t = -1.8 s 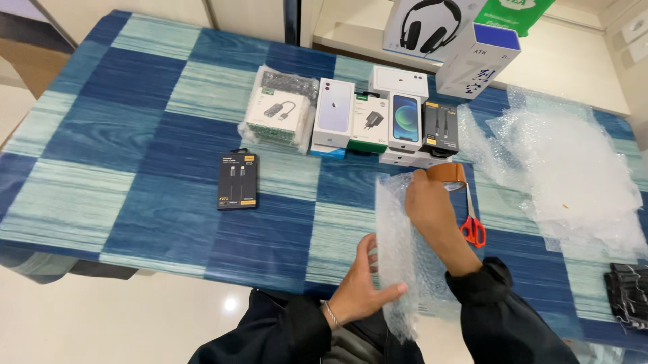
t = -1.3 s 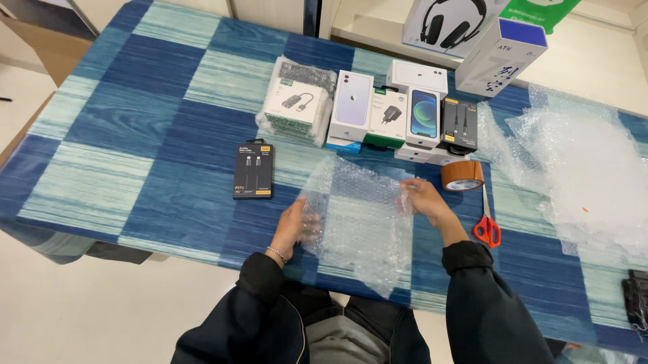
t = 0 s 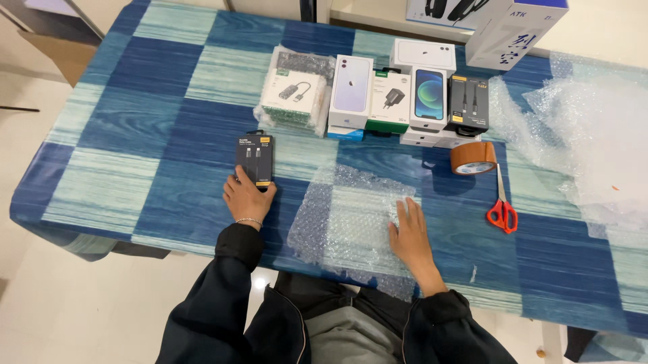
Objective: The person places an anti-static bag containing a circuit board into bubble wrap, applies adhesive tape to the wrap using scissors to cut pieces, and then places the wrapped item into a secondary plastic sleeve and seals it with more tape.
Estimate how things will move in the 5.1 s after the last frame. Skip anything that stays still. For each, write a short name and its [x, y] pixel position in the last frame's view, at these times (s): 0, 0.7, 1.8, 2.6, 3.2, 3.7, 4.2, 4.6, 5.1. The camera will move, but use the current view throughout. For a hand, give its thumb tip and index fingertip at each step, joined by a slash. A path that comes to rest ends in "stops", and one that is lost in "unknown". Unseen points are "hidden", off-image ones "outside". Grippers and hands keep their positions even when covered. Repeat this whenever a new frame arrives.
clear bubble wrap sheet: [354, 227] [363, 225] [368, 222] [332, 213] [327, 215] [331, 184] [339, 210] stops
black cable box: [255, 161] [336, 203] [338, 204] [334, 210] [331, 208] [326, 192] [342, 207] stops
left hand: [272, 185]/[237, 168] [348, 238]/[319, 207] [355, 237]/[327, 205] [314, 217]/[319, 202] [313, 204]/[302, 202] [322, 187]/[321, 184] [351, 231]/[352, 232] [340, 228]/[335, 228] [340, 225]/[335, 219]
right hand: [391, 225]/[398, 204] [409, 218]/[420, 197] [412, 212]/[408, 207] [321, 198]/[317, 187] [336, 212]/[354, 190] [346, 209]/[365, 189] [365, 236]/[363, 227] [361, 221]/[363, 221] [362, 214]/[364, 203]

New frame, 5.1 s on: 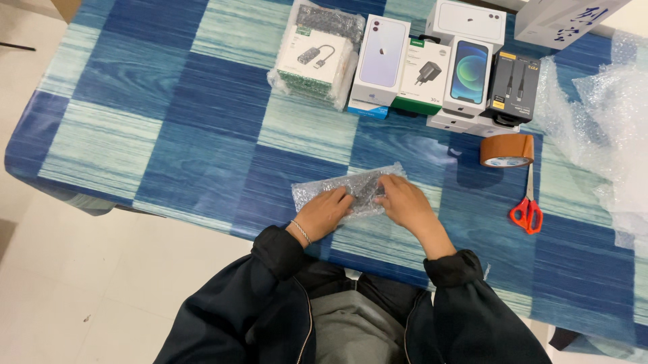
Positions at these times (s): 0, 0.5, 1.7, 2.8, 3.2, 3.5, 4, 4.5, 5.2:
clear bubble wrap sheet: [350, 193] [351, 196] [388, 193] [389, 195] [388, 194] [388, 195] [385, 199] [385, 197] [390, 199]
black cable box: [351, 193] [353, 193] [382, 185] stops
brown tape roll: [506, 151] [506, 151] [506, 151] [506, 151] [506, 151] [506, 151] [486, 163] [427, 194] [426, 191]
left hand: [351, 211]/[346, 204] [345, 199]/[347, 186] [390, 194]/[375, 179] [398, 205]/[404, 192] [399, 200]/[398, 191] [401, 200]/[397, 194] [400, 202]/[398, 194] [397, 201]/[399, 185] [420, 190]/[410, 189]
right hand: [376, 202]/[379, 190] [376, 202]/[373, 184] [391, 203]/[398, 186] [405, 208]/[409, 191] [393, 213]/[404, 182] [521, 182]/[546, 167] [495, 170]/[508, 152] [441, 199]/[440, 180] [425, 196]/[428, 178]

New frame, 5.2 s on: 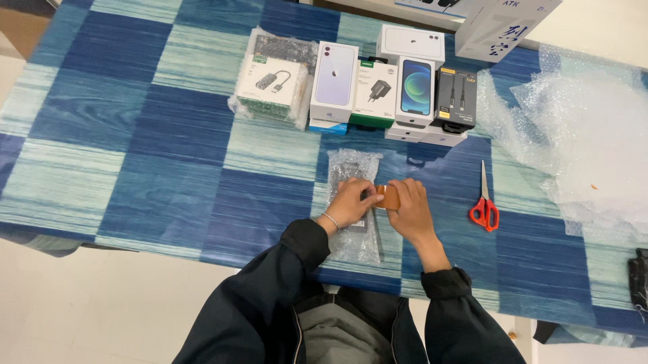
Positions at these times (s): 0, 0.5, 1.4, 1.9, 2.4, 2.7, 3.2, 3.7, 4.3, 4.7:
brown tape roll: [389, 197] [401, 203] [411, 210] [416, 208] [415, 217] [416, 222] [410, 212] stops
red-handled scissors: [484, 202] [484, 202] [484, 202] [484, 202] [484, 202] [484, 202] [484, 202] [481, 200] [479, 205] [499, 190]
left hand: [384, 197]/[375, 197] [396, 204]/[385, 204] [404, 200]/[398, 205] [418, 197]/[407, 203] [417, 204]/[408, 203] [411, 218]/[416, 210] [424, 191]/[412, 194] [427, 193]/[412, 196] [423, 185]/[410, 192] [427, 189]/[407, 186]
right hand: [389, 202]/[389, 185] [400, 208]/[404, 191] [415, 209]/[417, 197] [402, 218]/[420, 193] [399, 228]/[419, 206] [397, 228]/[415, 211] [399, 228]/[419, 207] [475, 216]/[486, 216] [475, 223]/[488, 221] [506, 208]/[503, 194]

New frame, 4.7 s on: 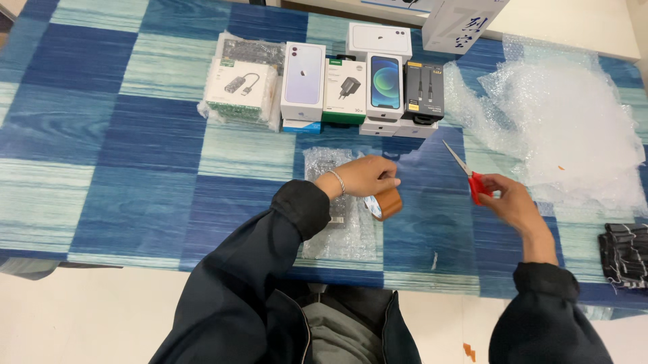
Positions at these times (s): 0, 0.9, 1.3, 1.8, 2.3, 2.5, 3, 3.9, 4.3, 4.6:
brown tape roll: [384, 203] [386, 207] [384, 205] [383, 202] [383, 190] [386, 181] [416, 168] [432, 173] stops
red-handled scissors: [471, 178] [434, 188] [431, 187] [432, 185] [439, 182] [446, 178] [465, 197] [476, 226] stops
small piece of brown tape: hidden hidden hidden hidden [374, 148] [345, 148] [298, 169] [289, 193] [314, 210] [321, 217]
left hand: [400, 182]/[379, 181] [403, 191]/[382, 187] [401, 187]/[381, 187] [398, 177]/[385, 180] [383, 139]/[374, 149] [350, 136]/[344, 148] [298, 159]/[298, 173] [290, 182]/[290, 195] [318, 202]/[316, 210] [324, 226]/[318, 222]
right hand: [478, 196]/[474, 182] [455, 202]/[441, 182] [452, 198]/[437, 181] [455, 199]/[442, 183] [452, 197]/[442, 183] [461, 197]/[457, 179] [471, 213]/[473, 207] [476, 248]/[489, 244] [384, 207]/[387, 208] [332, 221]/[331, 210]

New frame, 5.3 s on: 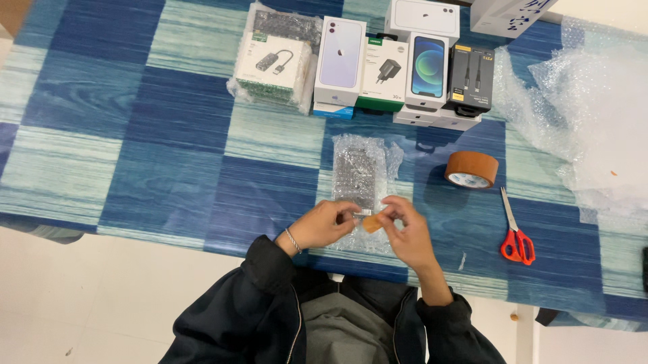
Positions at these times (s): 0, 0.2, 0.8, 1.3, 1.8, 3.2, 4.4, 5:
clear bubble wrap sheet: [364, 192] [365, 194] [346, 199] [350, 211] [353, 209] [347, 212] [346, 214] [347, 217]
black cable box: [354, 183] [356, 186] [338, 197] [337, 217] [335, 219] [337, 220] stops
small piece of brown tape: [373, 222] [443, 202] [411, 214] [360, 203] [359, 208] [367, 198] [370, 192] [363, 188]
left hand: [356, 223]/[361, 217] [343, 194]/[365, 189] [327, 209]/[355, 185] [341, 224]/[343, 198] [354, 196]/[354, 187] [336, 200]/[339, 193] [338, 200]/[343, 167] [338, 201]/[337, 195]
right hand: [378, 216]/[381, 199] [452, 209]/[477, 194] [404, 235]/[447, 217] [333, 237]/[371, 203] [334, 238]/[366, 207] [358, 213]/[379, 189] [364, 213]/[377, 187] [365, 214]/[364, 167]

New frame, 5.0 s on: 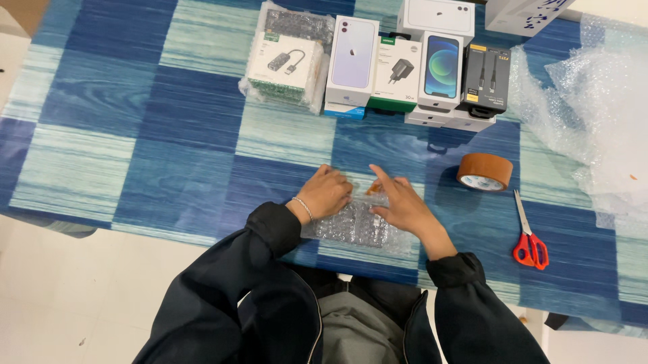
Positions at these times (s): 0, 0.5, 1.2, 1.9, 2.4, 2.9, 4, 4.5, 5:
small piece of brown tape: [374, 188] [375, 206] [375, 209] [360, 211] [352, 210] [357, 203] [354, 205] [348, 209] [350, 214]
left hand: [348, 200]/[347, 194] [349, 202]/[345, 203] [348, 225]/[345, 209] [349, 224]/[349, 208] [349, 224]/[347, 210] [347, 223]/[349, 215] [348, 210]/[349, 201] [311, 217]/[303, 210] [320, 226]/[301, 219]
right hand: [375, 214]/[375, 167] [376, 210]/[373, 200] [374, 219]/[378, 194] [353, 209]/[350, 178] [349, 208]/[348, 182] [349, 211]/[347, 186] [352, 212]/[356, 200] [411, 228]/[411, 222] [383, 235]/[400, 222]

